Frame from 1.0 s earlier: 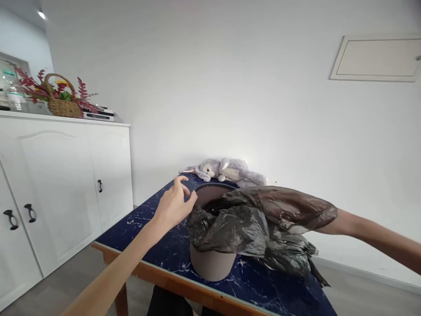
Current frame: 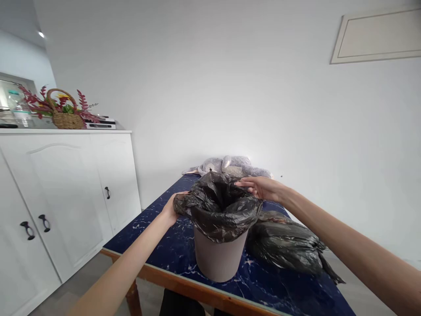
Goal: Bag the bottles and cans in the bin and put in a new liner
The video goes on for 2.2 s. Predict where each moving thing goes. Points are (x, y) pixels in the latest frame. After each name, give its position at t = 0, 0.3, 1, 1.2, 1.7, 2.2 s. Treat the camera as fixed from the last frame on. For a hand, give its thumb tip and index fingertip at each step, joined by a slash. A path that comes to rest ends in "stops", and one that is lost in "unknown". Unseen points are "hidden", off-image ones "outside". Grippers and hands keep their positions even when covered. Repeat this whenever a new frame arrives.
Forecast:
gray-brown plastic waste bin: (219, 248) (219, 248) (222, 251) (221, 252) (222, 215) (259, 199)
thin black bin liner: (219, 207) (218, 208) (223, 212) (223, 213) (219, 190) (257, 179)
right hand: (240, 179)/(237, 181) (244, 183)/(245, 181) (259, 202)/(244, 197) (257, 203)/(251, 187) (228, 197)/(231, 195) (261, 183)/(261, 181)

